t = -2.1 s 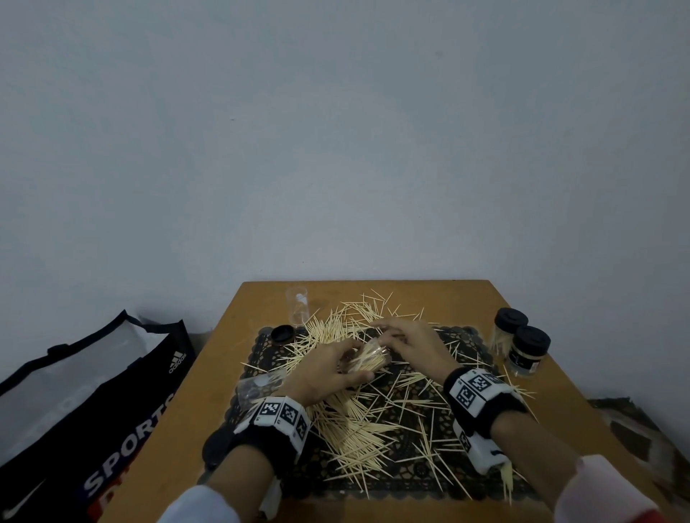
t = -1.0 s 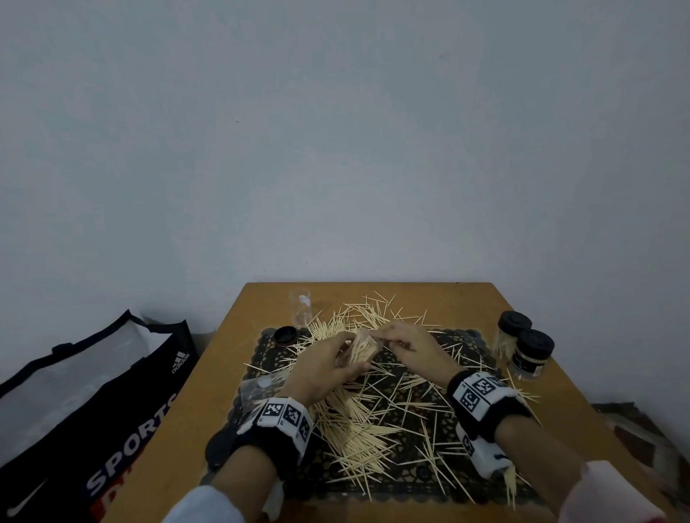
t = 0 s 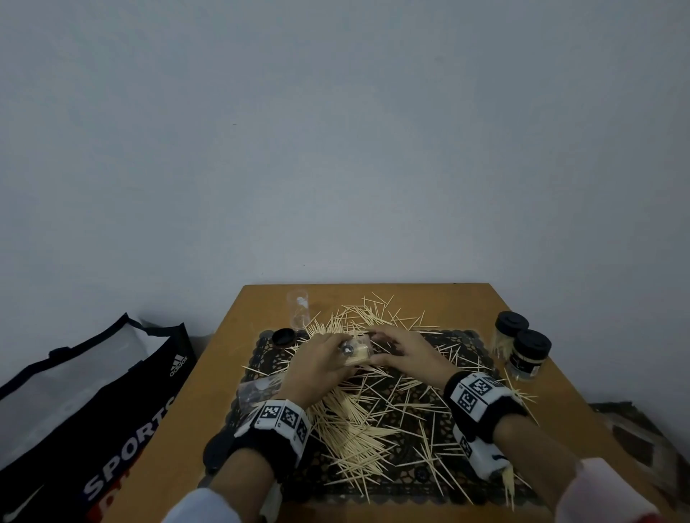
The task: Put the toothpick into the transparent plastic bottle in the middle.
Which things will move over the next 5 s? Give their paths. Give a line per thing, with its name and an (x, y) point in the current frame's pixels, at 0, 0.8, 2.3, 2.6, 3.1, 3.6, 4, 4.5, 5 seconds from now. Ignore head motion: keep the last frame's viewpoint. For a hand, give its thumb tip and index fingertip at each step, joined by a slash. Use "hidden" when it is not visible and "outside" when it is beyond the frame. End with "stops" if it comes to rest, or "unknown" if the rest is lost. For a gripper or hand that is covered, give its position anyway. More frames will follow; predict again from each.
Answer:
clear plastic toothpick bottle: (357, 348) (351, 347) (347, 347) (366, 360) (365, 359) (357, 351) (355, 352) (357, 355) (358, 357)
left hand: (355, 367)/(349, 336) (352, 360)/(341, 331) (348, 360)/(339, 334) (369, 377)/(361, 345) (370, 376)/(360, 344) (362, 365)/(349, 336) (362, 367)/(349, 337) (362, 369)/(350, 342) (362, 372)/(349, 344)
right hand: (368, 361)/(367, 329) (367, 384)/(365, 353) (383, 341)/(383, 342) (379, 345)/(374, 346) (385, 342)/(376, 341) (377, 381)/(390, 344) (411, 406)/(395, 353) (416, 388)/(406, 360) (411, 378)/(411, 373)

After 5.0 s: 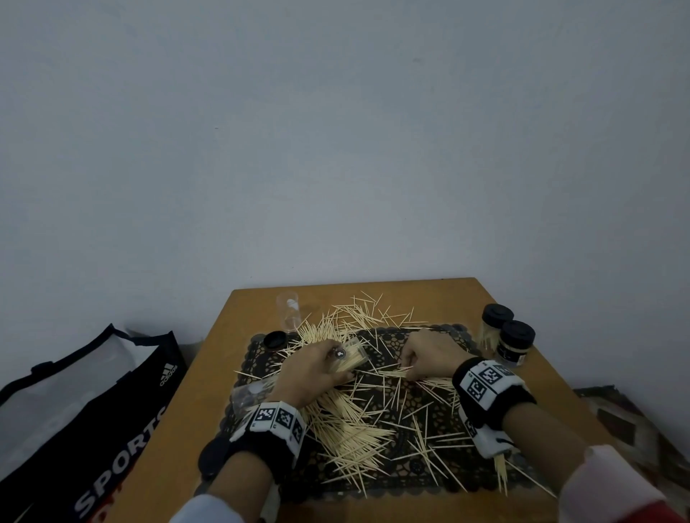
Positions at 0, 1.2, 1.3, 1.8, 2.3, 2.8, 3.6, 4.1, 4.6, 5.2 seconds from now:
small bunch of toothpicks: (397, 372) (369, 338) (365, 342) (362, 339) hidden hidden hidden hidden hidden hidden
left hand: (355, 370)/(341, 344) (359, 371)/(349, 342) (359, 370)/(348, 342) (358, 364)/(344, 337) (358, 362)/(344, 336) (356, 358)/(341, 332) (358, 359)/(343, 335) (354, 355)/(339, 332) (355, 358)/(338, 333) (355, 361)/(339, 335)
right hand: (403, 374)/(403, 368) (368, 344)/(364, 342) (370, 347)/(364, 342) (373, 339)/(368, 334) (363, 329)/(360, 322) (361, 320)/(356, 311) (361, 329)/(355, 325) (370, 384)/(378, 358) (395, 378)/(390, 371) (393, 374)/(397, 372)

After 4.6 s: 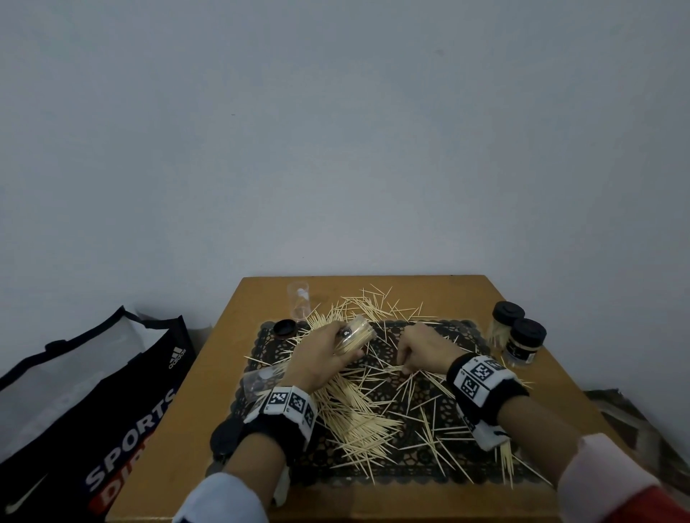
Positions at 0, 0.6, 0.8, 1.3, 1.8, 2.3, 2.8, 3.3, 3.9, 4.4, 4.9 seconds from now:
small bunch of toothpicks: (392, 370) (394, 365) (395, 337) (374, 326) hidden hidden hidden hidden hidden hidden hidden
small bunch of toothpicks: hidden hidden hidden hidden hidden hidden (445, 372) (436, 366) (409, 336) (387, 289) (367, 310)
right hand: (403, 370)/(399, 364) (402, 366)/(405, 365) (402, 339)/(403, 342) (372, 328)/(368, 327) (371, 309)/(365, 303) (442, 394)/(431, 338) (453, 387)/(439, 350) (444, 366)/(446, 362) (405, 336)/(408, 341) (385, 289)/(381, 289) (363, 314)/(357, 314)

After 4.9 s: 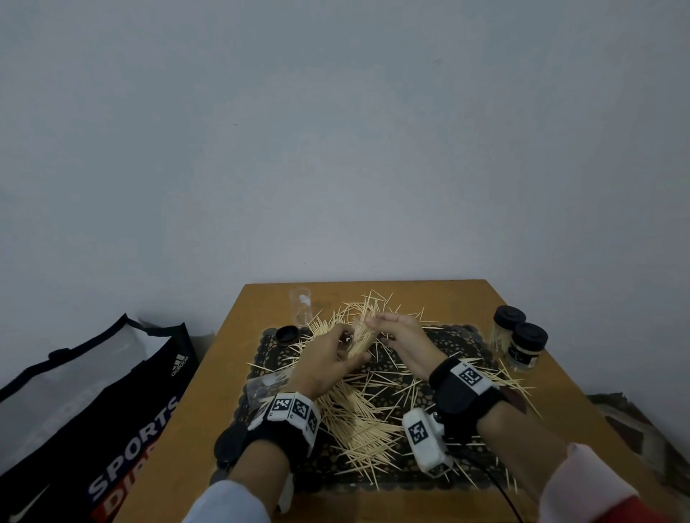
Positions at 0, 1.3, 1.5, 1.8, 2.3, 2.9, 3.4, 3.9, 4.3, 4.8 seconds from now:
small bunch of toothpicks: hidden hidden hidden hidden hidden hidden (412, 368) (417, 370) (414, 365) (394, 340)
left hand: (371, 353)/(355, 332) (372, 355)/(357, 331) (372, 357)/(359, 332) (366, 356)/(356, 327) (360, 365)/(354, 319) (366, 363)/(357, 332) stops
right hand: (365, 319)/(359, 320) (374, 308)/(359, 310) (369, 322)/(361, 314) (362, 339)/(359, 321) (374, 363)/(371, 328) (371, 341)/(368, 325) (423, 378)/(409, 359) (432, 378)/(428, 367) (430, 362)/(431, 364) (404, 339)/(406, 341)

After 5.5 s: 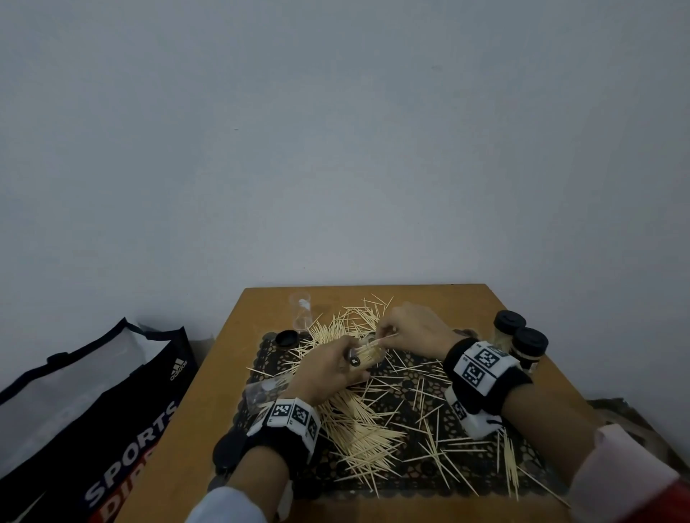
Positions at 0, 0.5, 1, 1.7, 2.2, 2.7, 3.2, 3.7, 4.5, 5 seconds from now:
clear plastic toothpick bottle: (368, 353) (365, 349) (360, 344) (355, 341) (355, 343) (355, 342) (359, 346) stops
small bunch of toothpicks: hidden hidden hidden (432, 374) (438, 373) (430, 369) (387, 295) (365, 325) hidden hidden
left hand: (371, 372)/(360, 344) (371, 368)/(357, 344) (369, 360)/(353, 341) (368, 354)/(348, 345) (368, 356)/(347, 347) (368, 357)/(348, 346) (372, 362)/(353, 348) stops
right hand: (374, 340)/(374, 339) (380, 335)/(375, 329) (388, 306)/(381, 302) (439, 382)/(429, 361) (451, 378)/(442, 370) (447, 363)/(448, 369) (386, 295)/(381, 292) (358, 330)/(357, 330) (370, 325)/(361, 315) (445, 398)/(427, 354)

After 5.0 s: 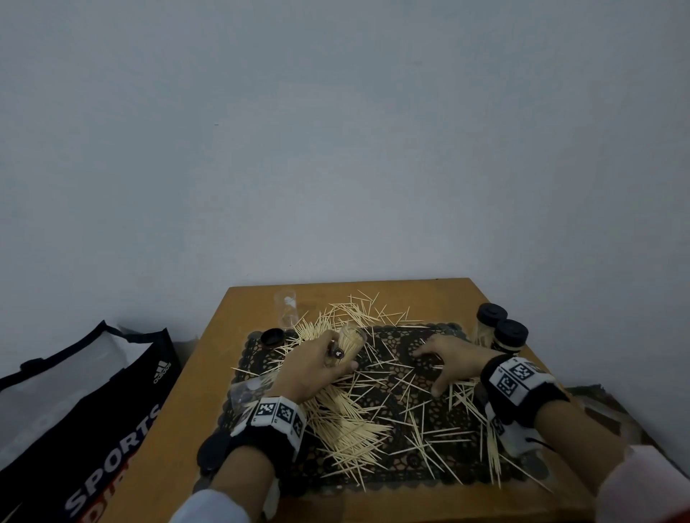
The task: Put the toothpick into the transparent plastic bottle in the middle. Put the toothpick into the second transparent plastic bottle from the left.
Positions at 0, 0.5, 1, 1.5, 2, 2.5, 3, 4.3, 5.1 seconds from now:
dark brown bottle lid: (496, 399) (496, 399) (496, 399) (496, 399) (496, 399) (496, 399) (496, 399) (420, 336) (351, 327)
small bunch of toothpicks: hidden (447, 373) (443, 373) (404, 341) (359, 309) hidden hidden hidden hidden
right hand: (431, 391)/(413, 348) (453, 386)/(456, 374) (452, 373)/(449, 374) (398, 340)/(397, 339) (353, 311)/(358, 307) (354, 307)/(347, 303) (348, 316)/(338, 304) (415, 355)/(405, 330) (349, 344)/(337, 317)

